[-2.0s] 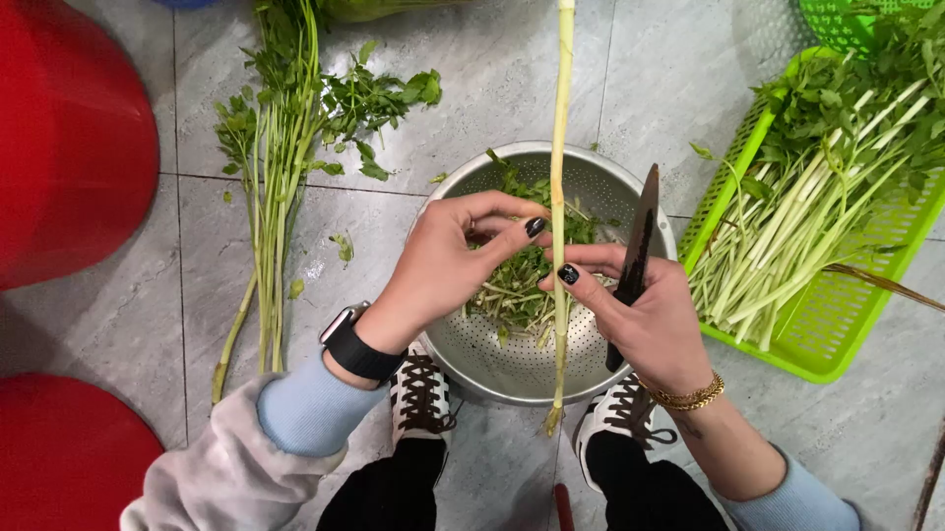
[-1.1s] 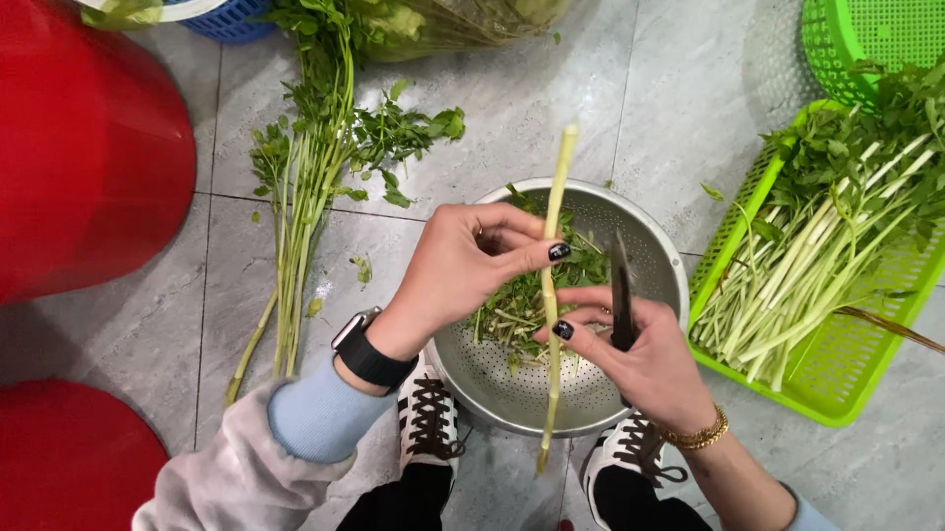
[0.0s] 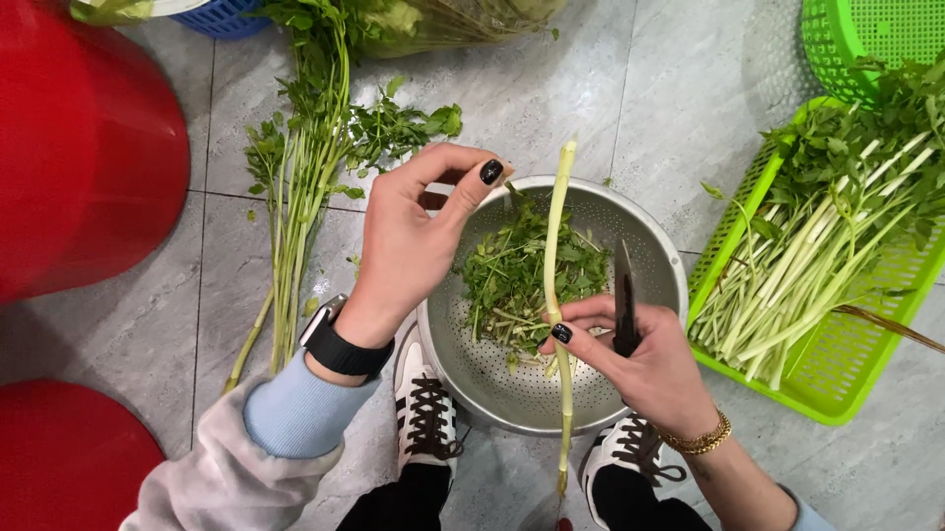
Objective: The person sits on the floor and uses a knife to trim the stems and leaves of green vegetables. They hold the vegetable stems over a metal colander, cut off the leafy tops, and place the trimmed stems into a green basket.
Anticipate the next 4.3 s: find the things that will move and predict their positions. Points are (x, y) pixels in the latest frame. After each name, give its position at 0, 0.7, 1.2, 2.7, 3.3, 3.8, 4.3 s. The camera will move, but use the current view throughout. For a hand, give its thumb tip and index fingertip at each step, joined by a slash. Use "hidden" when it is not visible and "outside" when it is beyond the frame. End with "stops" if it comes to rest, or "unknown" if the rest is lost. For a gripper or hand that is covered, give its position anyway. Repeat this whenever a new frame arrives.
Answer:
black-handled knife: (625, 313) (621, 323) (632, 310) (677, 317) (700, 321) (716, 287) (697, 280)
thick pale leafless stalk: (555, 317) (549, 330) (563, 313) (608, 306) (625, 303) (640, 283) (622, 279)
left hand: (498, 171)/(505, 170) (522, 198)/(523, 202) (488, 181)/(501, 175) (524, 197)/(521, 154) (501, 165)/(496, 166) (536, 298)/(524, 290) (538, 300)/(545, 257)
right hand: (561, 335)/(551, 323) (556, 350)/(545, 342) (563, 333)/(565, 317) (602, 323)/(617, 309) (623, 326)/(636, 311) (632, 298)/(636, 285) (616, 286)/(617, 284)

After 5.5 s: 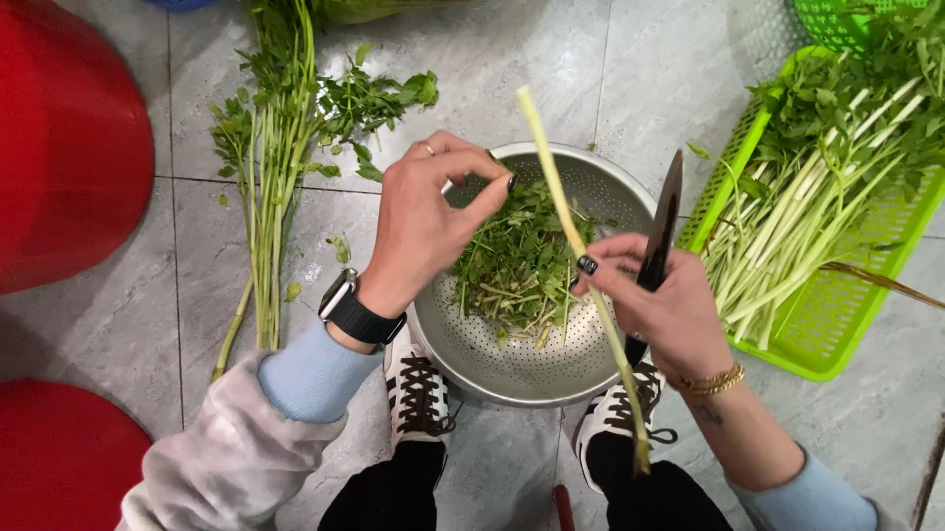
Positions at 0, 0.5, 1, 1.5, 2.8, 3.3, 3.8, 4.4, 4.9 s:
black-handled knife: (657, 248) (725, 193) (719, 185) (663, 222) (656, 221) (664, 220) (662, 216) (690, 216) hidden
thick pale leafless stalk: (586, 268) (638, 201) (629, 192) (608, 203) (600, 214) (604, 216) (601, 212) (622, 219) (606, 210)
left hand: (504, 180)/(506, 182) (511, 270)/(507, 268) (581, 298)/(579, 260) (574, 275)/(557, 279) (571, 282)/(581, 285) (547, 275)/(543, 268) (576, 273)/(591, 287) (540, 307)/(550, 328) (527, 302)/(544, 307)
right hand: (583, 271)/(579, 258) (644, 177)/(632, 186) (645, 168)/(652, 184) (580, 232)/(587, 226) (594, 235)/(572, 209) (605, 232)/(581, 204) (598, 227)/(582, 204) (630, 211)/(618, 197) (589, 299)/(563, 310)

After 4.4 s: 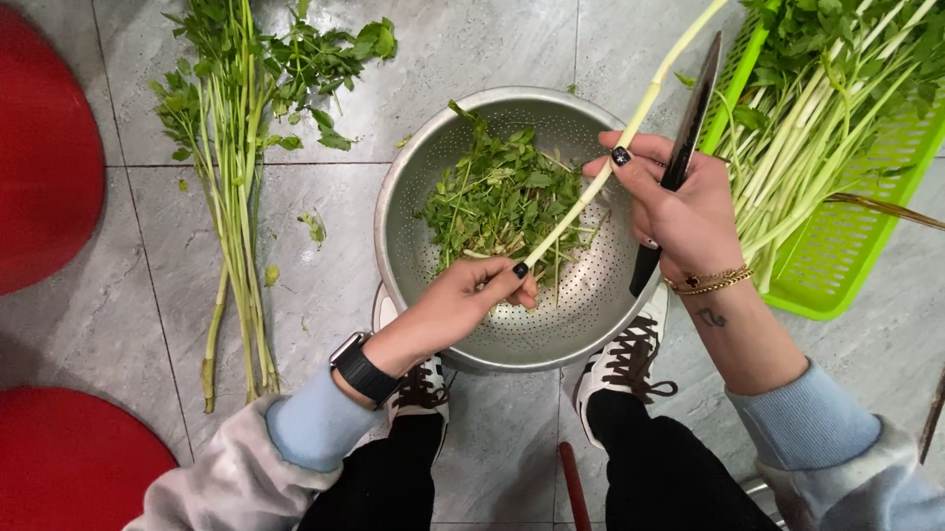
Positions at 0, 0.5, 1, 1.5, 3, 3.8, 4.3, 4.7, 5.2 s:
black-handled knife: (681, 159) hidden hidden hidden (828, 210) hidden hidden (644, 230) (630, 237)
thick pale leafless stalk: (605, 170) (589, 161) (585, 162) (586, 161) (853, 57) (874, 142) hidden hidden hidden
left hand: (524, 273)/(537, 295) (510, 269)/(529, 273) (507, 277)/(525, 265) (511, 277)/(530, 261) (475, 272)/(484, 209) (521, 290)/(501, 249) (279, 245)/(268, 228) (243, 260)/(211, 225) (234, 236)/(210, 218)
right hand: (614, 159)/(600, 145) (577, 260)/(552, 273) (548, 270)/(534, 272) (546, 266)/(536, 267) (751, 212)/(750, 201) (806, 234)/(817, 232) (712, 191)/(702, 191) (597, 252)/(590, 233) (586, 263)/(578, 250)

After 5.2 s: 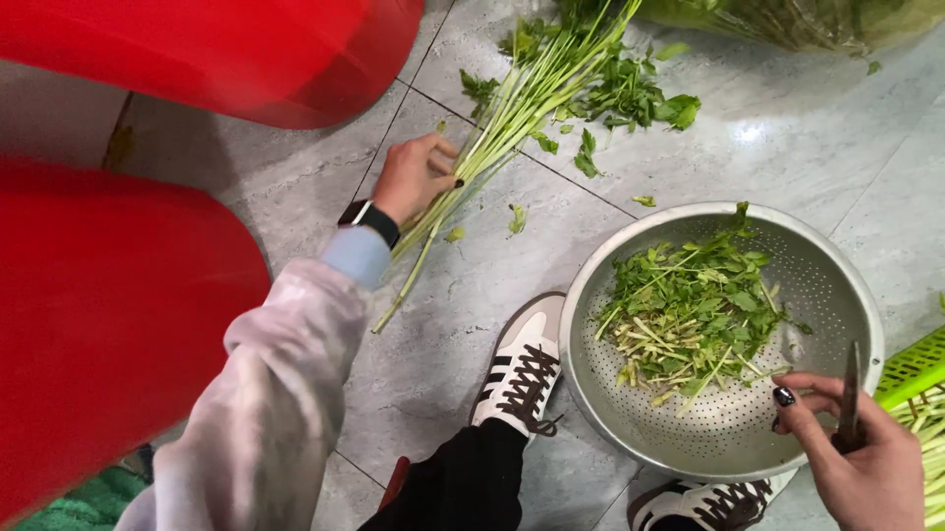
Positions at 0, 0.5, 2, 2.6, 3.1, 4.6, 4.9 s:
black-handled knife: (850, 406) (830, 412) (664, 255) (724, 288) (837, 350) (787, 342) (895, 349)
long thin stalk with sparse leaves: hidden hidden (571, 289) (631, 336) (706, 359) (632, 319) (632, 319)
short leafy green sprig: hidden hidden hidden hidden hidden (771, 223) (850, 260)
left hand: (459, 184)/(454, 159) (442, 215)/(442, 191) (551, 416)/(563, 392) (539, 232)/(549, 222) (513, 189)/(526, 159) (690, 294)/(699, 297) (725, 354)/(736, 360)
right hand: (781, 399)/(778, 383) (769, 409)/(763, 389) (607, 230)/(593, 239) (648, 298)/(649, 282) (748, 343)/(738, 311) (757, 350)/(745, 343) (845, 311)/(793, 299)

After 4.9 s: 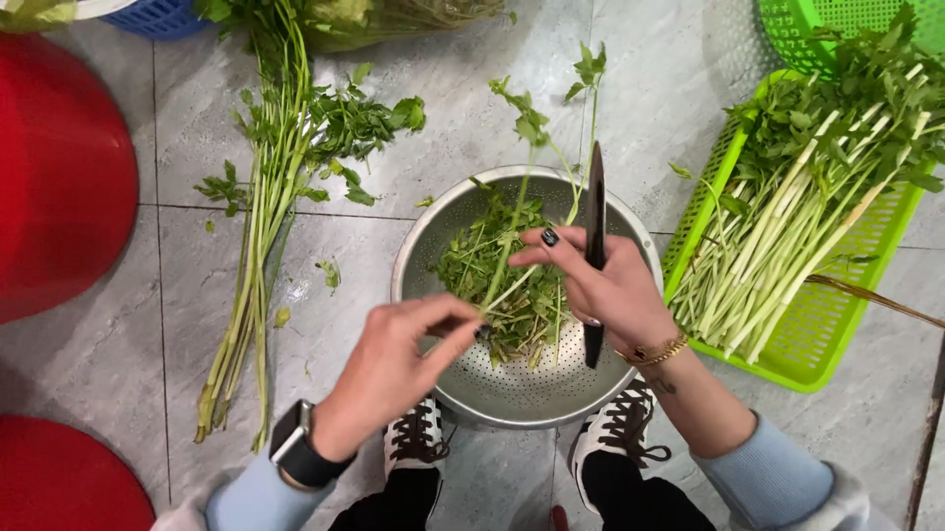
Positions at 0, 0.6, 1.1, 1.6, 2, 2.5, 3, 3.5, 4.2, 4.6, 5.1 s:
black-handled knife: (595, 248) (566, 312) (565, 343) (568, 357) (578, 366) (633, 359) (678, 309) (806, 285) (944, 245) (791, 263) (653, 279)
short leafy green sprig: (520, 199) (502, 286) (496, 292) (495, 301) (503, 309) (557, 314) (603, 285) (725, 259) (886, 194) hidden hidden
left hand: (475, 326)/(488, 324) (396, 197)/(491, 214) (318, 158)/(462, 139) (312, 154)/(454, 134) (334, 151)/(458, 132) (461, 225)/(484, 203) (495, 281)/(501, 267) (473, 270)/(480, 274) (477, 304)/(474, 308) (468, 289)/(488, 261) (477, 277)/(491, 272)
right hand: (542, 240)/(520, 244) (512, 335)/(505, 331) (513, 364)/(509, 359) (518, 373)/(513, 369) (524, 385)/(519, 379) (565, 376)/(564, 373) (618, 334)/(616, 318) (722, 289)/(724, 283) (843, 230)/(842, 226) (799, 239)/(802, 241) (688, 266)/(681, 257)

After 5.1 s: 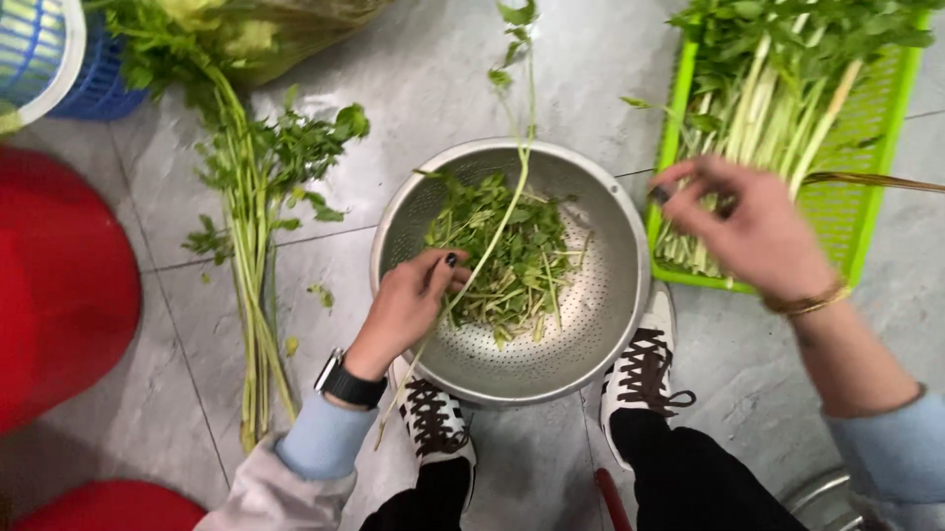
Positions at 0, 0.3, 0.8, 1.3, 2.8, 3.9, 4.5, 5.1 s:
black-handled knife: (627, 224) (567, 247) (547, 260) (550, 269) (587, 157) (776, 217) (621, 177) (546, 175)
long thin stalk with sparse leaves: (465, 288) (471, 283) (479, 283) (486, 270) (455, 294) (400, 283) (459, 218) (482, 185)
left hand: (451, 265)/(468, 256) (464, 290)/(473, 273) (463, 296)/(473, 282) (478, 271)/(491, 251) (467, 269)/(478, 250) (426, 249)/(442, 217) (379, 120)/(414, 55) (354, 107)/(397, 49)
right hand: (661, 200)/(653, 192) (565, 218)/(531, 232) (528, 235)/(502, 227) (527, 243)/(502, 231) (536, 154)/(538, 160) (752, 237)/(791, 257) (532, 228)/(512, 216) (469, 239)/(459, 235)

